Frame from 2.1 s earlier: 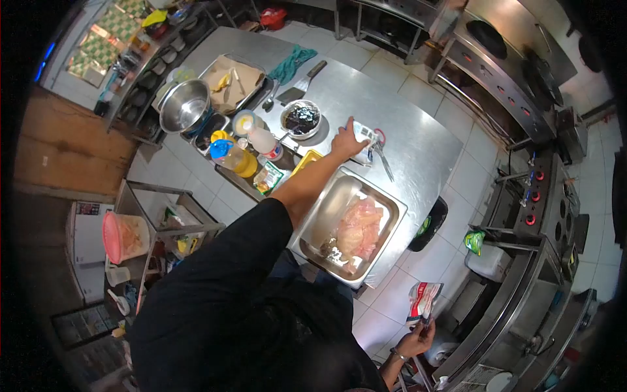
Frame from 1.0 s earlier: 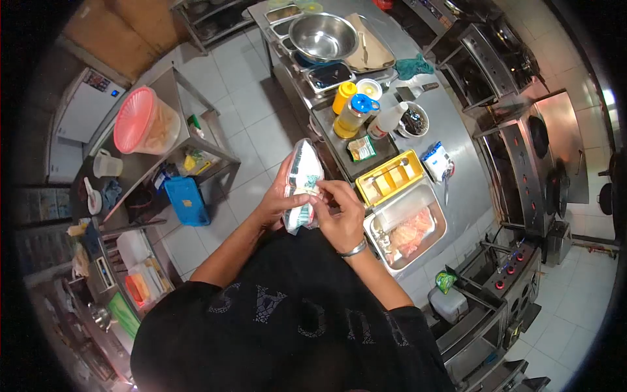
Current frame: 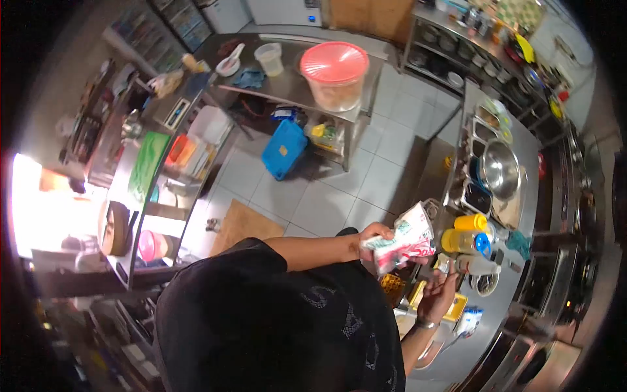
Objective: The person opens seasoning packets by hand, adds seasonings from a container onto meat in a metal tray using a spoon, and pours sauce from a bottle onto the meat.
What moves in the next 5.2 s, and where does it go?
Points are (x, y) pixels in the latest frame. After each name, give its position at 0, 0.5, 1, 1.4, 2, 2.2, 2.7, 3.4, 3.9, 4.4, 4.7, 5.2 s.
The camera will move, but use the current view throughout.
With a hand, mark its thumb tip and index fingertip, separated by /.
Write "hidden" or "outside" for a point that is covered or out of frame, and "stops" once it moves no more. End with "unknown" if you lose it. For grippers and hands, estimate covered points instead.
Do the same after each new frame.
red and white Sasa seasoning packet: (403, 241) (408, 239) (428, 277) (440, 293) (439, 342) (430, 360) outside (433, 336) (443, 330) (449, 324) stops
left hand: (393, 239)/(426, 243) (382, 193)/(412, 210) (429, 269)/(443, 251) (459, 282)/(452, 273) (441, 326)/(450, 330) (438, 353)/(447, 354) (462, 384)/(468, 387) (440, 304)/(443, 304) (440, 306)/(444, 304) (446, 304)/(446, 301) stops
right hand: (459, 275)/(455, 262) (423, 259)/(431, 250) (453, 281)/(449, 273) (431, 303)/(460, 300) (440, 367)/(434, 362) (421, 376)/(418, 369) (410, 373)/(419, 370) (423, 347)/(430, 353) (441, 344)/(448, 351) (448, 340)/(453, 346) (450, 341)/(453, 346) (448, 345)/(453, 350)

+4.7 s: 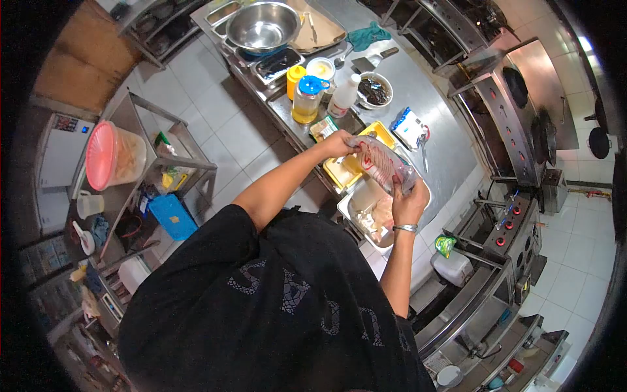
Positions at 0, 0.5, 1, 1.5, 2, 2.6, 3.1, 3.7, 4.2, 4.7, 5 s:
red and white Sasa seasoning packet: (384, 164) (388, 167) (389, 166) (391, 172) (393, 189) (394, 189) (394, 185) (398, 192) (408, 193) (395, 182) (353, 201)
left hand: (362, 152)/(358, 150) (364, 153)/(360, 151) (363, 150)/(365, 147) (364, 154)/(364, 150) (373, 160)/(376, 158) (373, 158)/(374, 156) (370, 154)/(370, 151) (388, 164)/(390, 160) (416, 167)/(415, 162) (412, 154)/(405, 148) (344, 208)/(344, 190)
right hand: (397, 178)/(408, 176) (401, 182)/(412, 179) (401, 185)/(417, 177) (403, 186)/(417, 183) (403, 205)/(407, 204) (404, 206)/(406, 207) (404, 204)/(411, 205) (404, 210)/(405, 210) (409, 210)/(409, 204) (403, 193)/(386, 182) (367, 192)/(342, 191)

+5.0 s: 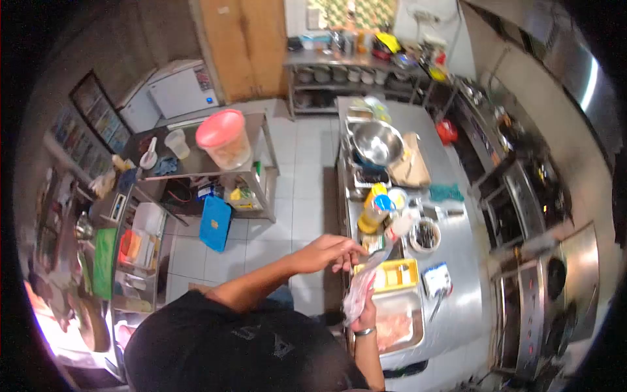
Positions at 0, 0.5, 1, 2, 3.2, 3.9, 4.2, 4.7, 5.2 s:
red and white Sasa seasoning packet: (361, 289) (232, 291) (123, 270) (122, 311) (128, 306) (144, 328) (155, 335) (170, 356) (161, 356)
left hand: (355, 265)/(362, 262) (207, 284)/(217, 276) (119, 277)/(117, 277) (116, 321)/(116, 314) (129, 317)/(116, 324) (142, 328)/(136, 327) (149, 339)/(133, 340) (168, 355)/(163, 358) (165, 360)/(152, 361)
right hand: (374, 288)/(358, 279) (254, 279)/(236, 284) (172, 280)/(177, 267) (121, 290)/(120, 285) (134, 292)/(133, 292) (136, 324)/(130, 311) (142, 321)/(141, 316) (157, 355)/(160, 358) (160, 354)/(160, 351)

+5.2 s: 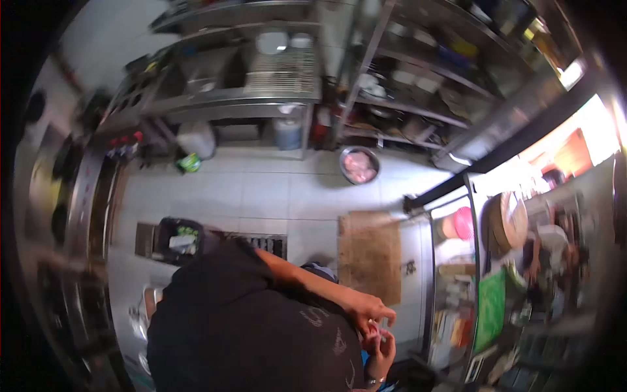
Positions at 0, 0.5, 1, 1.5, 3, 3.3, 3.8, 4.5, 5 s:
red and white Sasa seasoning packet: (375, 335) (380, 344) (369, 353) (368, 350) (400, 365) (440, 342) (473, 296) (498, 283) (501, 291)
left hand: (367, 337)/(391, 325) (376, 345)/(382, 340) (373, 351)/(379, 350) (367, 351)/(367, 347) (397, 373)/(397, 364) (439, 345)/(434, 337) (471, 299)/(469, 295) (500, 281)/(493, 279) (502, 286)/(495, 282)
right hand: (378, 335)/(382, 331) (381, 351)/(386, 346) (373, 353)/(368, 353) (360, 356)/(365, 355) (396, 365)/(402, 361) (439, 339)/(442, 337) (476, 294)/(476, 294) (505, 282)/(502, 276) (510, 284)/(504, 282)

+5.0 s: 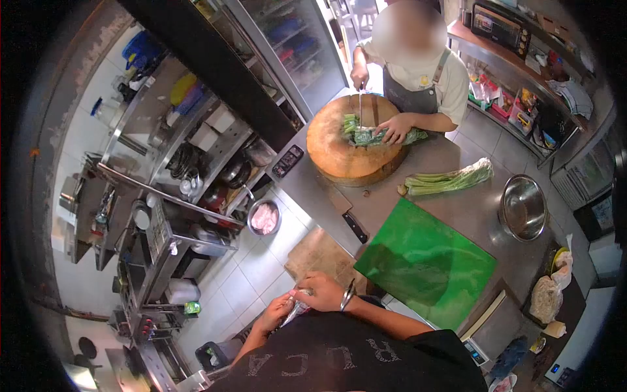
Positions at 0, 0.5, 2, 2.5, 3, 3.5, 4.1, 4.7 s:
red and white Sasa seasoning packet: (297, 307) (301, 303) (286, 302) (284, 301) (299, 301) (291, 309) (276, 304) (290, 308)
left hand: (293, 300)/(303, 290) (296, 298)/(304, 290) (293, 314)/(290, 300) (286, 305)/(287, 292) (298, 300)/(302, 290) (290, 306)/(294, 296) (253, 299)/(286, 289) (268, 308)/(301, 298)
right hand: (296, 294)/(299, 290) (301, 291)/(307, 289) (273, 293)/(281, 294) (273, 285)/(282, 287) (296, 284)/(306, 288) (285, 294)/(294, 293) (309, 268)/(302, 256) (303, 263)/(294, 268)

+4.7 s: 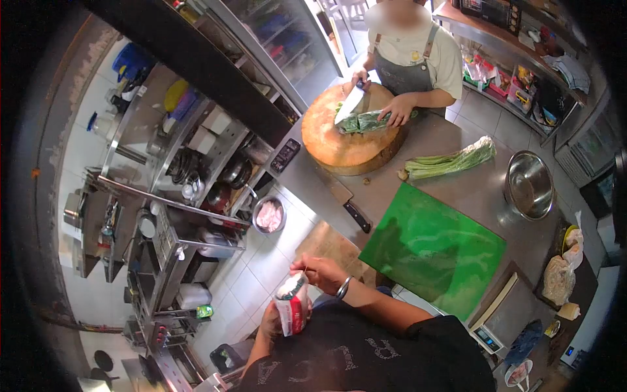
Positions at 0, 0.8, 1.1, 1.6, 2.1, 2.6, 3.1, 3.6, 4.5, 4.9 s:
red and white Sasa seasoning packet: (292, 304) (288, 292) (321, 294) (351, 280) (358, 269) (356, 276) (361, 278) (359, 287) (338, 272) (366, 279)
left hand: (269, 304)/(304, 292) (266, 285)/(298, 280) (310, 274)/(324, 276) (337, 265)/(348, 266) (341, 277)/(351, 265) (332, 265)/(350, 264) (345, 272)/(359, 264) (347, 272)/(356, 259) (340, 269)/(344, 251) (350, 281)/(363, 258)
right hand: (304, 256)/(295, 262) (324, 254)/(311, 257) (332, 282)/(330, 266) (349, 300)/(347, 287) (355, 297)/(355, 287) (353, 307)/(353, 300) (356, 316)/(356, 310) (377, 323)/(380, 319) (380, 303)/(390, 274) (348, 308)/(385, 262)

